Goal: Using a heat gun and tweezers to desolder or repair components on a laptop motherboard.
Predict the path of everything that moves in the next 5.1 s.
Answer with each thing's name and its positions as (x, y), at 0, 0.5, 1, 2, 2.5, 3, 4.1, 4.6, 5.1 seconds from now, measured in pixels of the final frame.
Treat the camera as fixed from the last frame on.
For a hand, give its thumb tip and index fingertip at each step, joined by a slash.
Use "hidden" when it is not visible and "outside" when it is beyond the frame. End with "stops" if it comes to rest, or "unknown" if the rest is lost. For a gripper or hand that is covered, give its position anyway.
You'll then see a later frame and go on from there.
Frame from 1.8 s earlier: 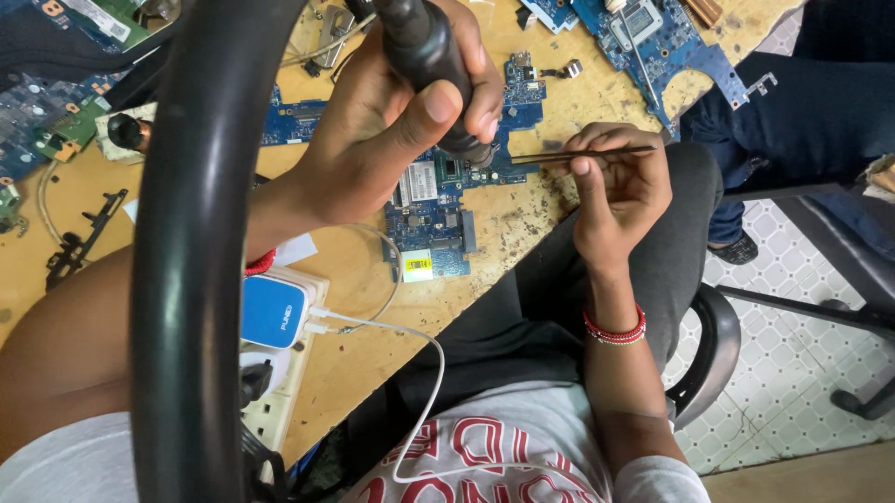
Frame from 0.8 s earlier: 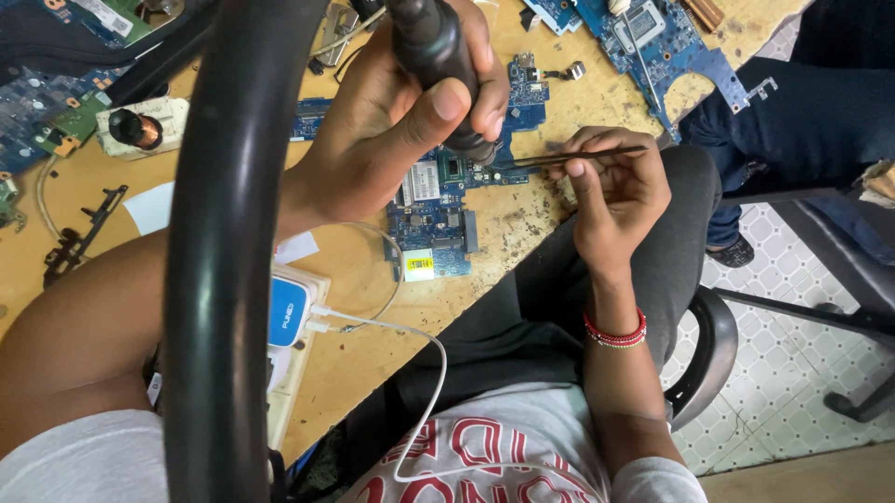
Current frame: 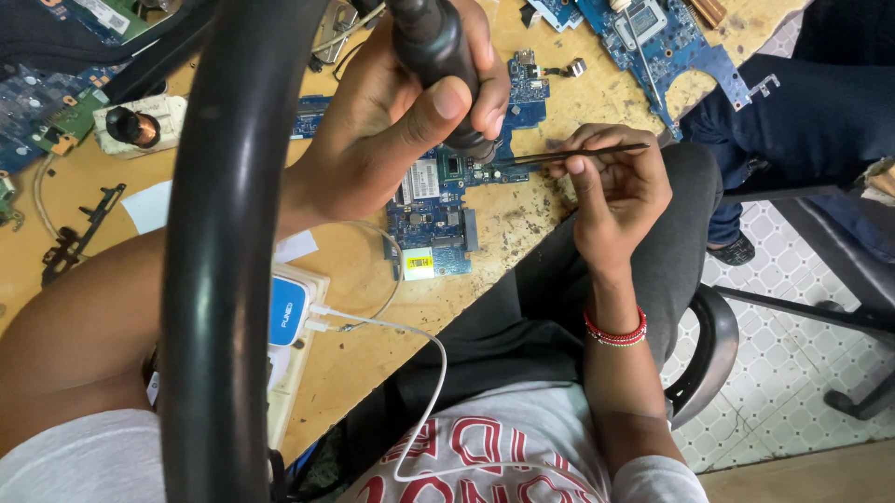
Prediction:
black tweezers: (571, 154) (572, 154) (571, 154) (583, 151) (567, 156) (567, 157) (585, 144) (630, 136) (634, 143)
right hand: (575, 153)/(592, 150) (577, 152)/(592, 150) (575, 152)/(592, 150) (582, 150)/(603, 151) (572, 153)/(588, 155) (573, 153)/(587, 154) (590, 142)/(607, 146) (651, 138)/(660, 135) (658, 145)/(665, 139)

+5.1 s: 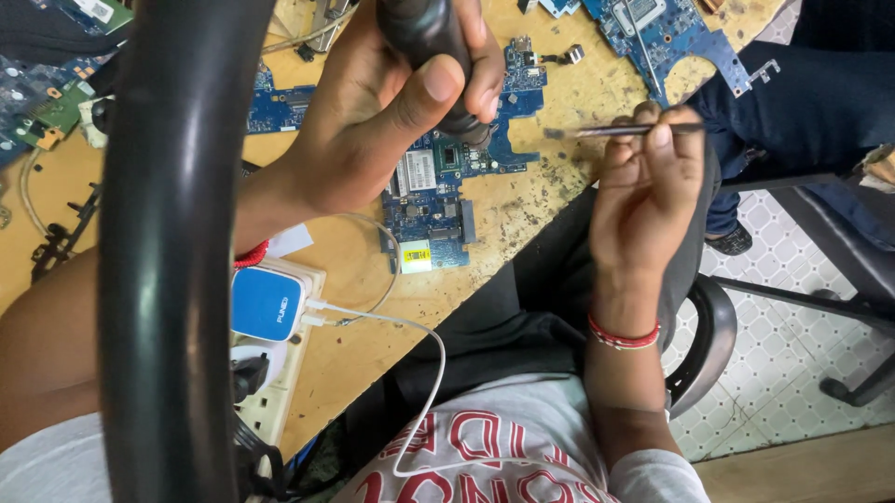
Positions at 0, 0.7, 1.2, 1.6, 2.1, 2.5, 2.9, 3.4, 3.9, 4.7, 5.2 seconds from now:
black hot air gun: (429, 50) (429, 54) (431, 56) (433, 57) (433, 58) (437, 56) (451, 63) stops
black tweezers: (633, 130) (569, 151) (567, 153) (566, 153) (566, 155) (574, 168) (553, 214) (547, 205) (548, 204) stops
left hand: (455, 75)/(477, 54) (453, 81)/(480, 62) (457, 78)/(477, 61) (459, 83)/(480, 62) (460, 80)/(479, 65) (462, 85)/(482, 62) (478, 92)/(494, 71) (478, 92)/(500, 68) (481, 92)/(497, 72) stops
right hand: (658, 132)/(666, 125) (575, 152)/(590, 148) (570, 153)/(586, 149) (572, 154)/(588, 150) (570, 155)/(586, 153) (588, 174)/(605, 171) (560, 221)/(571, 226) (557, 212)/(562, 217) stops

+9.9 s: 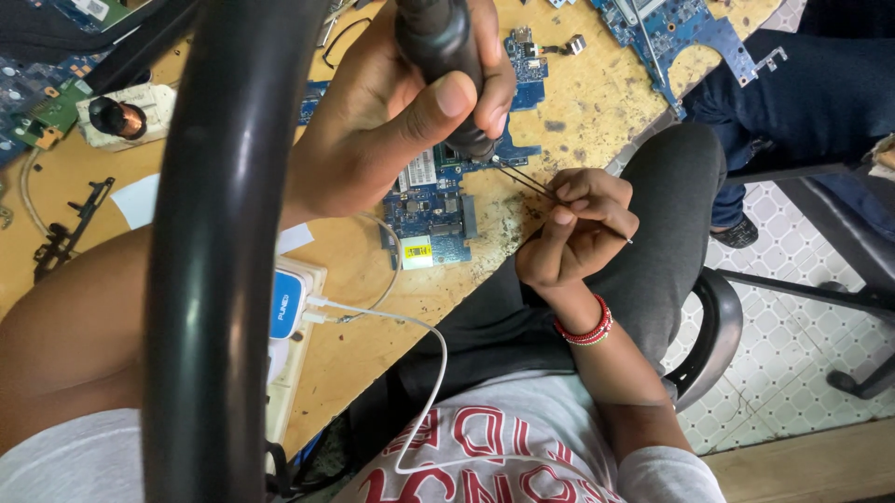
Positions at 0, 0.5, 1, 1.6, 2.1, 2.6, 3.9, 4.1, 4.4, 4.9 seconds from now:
black tweezers: (564, 203) (566, 206) (563, 203) (557, 199) (551, 198) stops
right hand: (571, 209)/(579, 216) (574, 213)/(585, 218) (568, 210)/(579, 215) (563, 207)/(573, 209) (559, 205)/(565, 210) stops

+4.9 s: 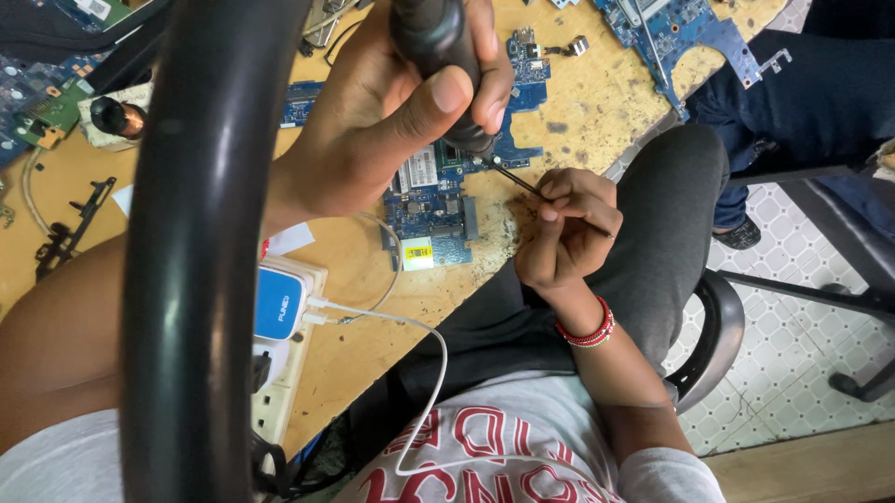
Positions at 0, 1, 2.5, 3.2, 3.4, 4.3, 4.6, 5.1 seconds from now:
black hot air gun: (439, 57) (439, 60) outside (200, 6) outside outside outside outside
black tweezers: (550, 200) (554, 204) (557, 175) (534, 124) (559, 35) outside outside outside
left hand: (465, 89)/(487, 63) (464, 93)/(486, 66) outside (143, 6)/outside outside outside outside outside
right hand: (559, 205)/(562, 212) (561, 210)/(565, 217) (565, 186)/(567, 184) (542, 127)/(551, 129) (562, 43)/(566, 40) outside outside outside

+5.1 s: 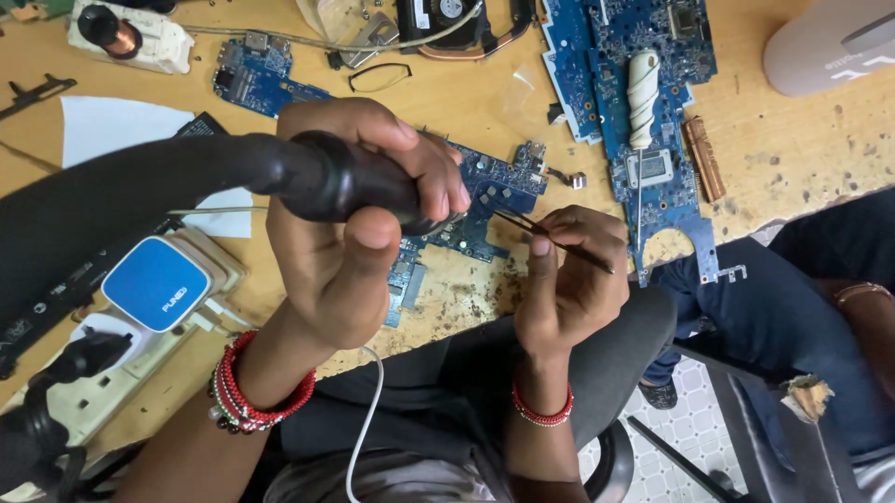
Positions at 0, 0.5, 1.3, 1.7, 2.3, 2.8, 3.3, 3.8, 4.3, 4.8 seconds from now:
black hot air gun: (364, 183) (367, 186) (336, 200) (314, 214) (306, 224) (310, 227) (310, 230) (310, 231) (315, 233) (352, 273)
black tweezers: (551, 238) (555, 237) (525, 262) (529, 255) (543, 249) (520, 252) (516, 252) (514, 254) (533, 252) (538, 252)
left hand: (384, 227)/(395, 148) (393, 227)/(404, 153) (360, 235)/(373, 183) (338, 252)/(352, 192) (329, 264)/(350, 208) (333, 270)/(355, 207) (332, 271)/(358, 211) (334, 275)/(359, 209) (334, 284)/(356, 205) (375, 321)/(392, 242)
right hand: (545, 234)/(554, 240) (547, 233)/(560, 238) (533, 268)/(544, 263) (542, 269)/(545, 257) (538, 251)/(562, 251) (513, 250)/(534, 256) (509, 250)/(529, 257) (508, 248)/(526, 257) (522, 250)/(540, 255) (528, 247)/(543, 251)

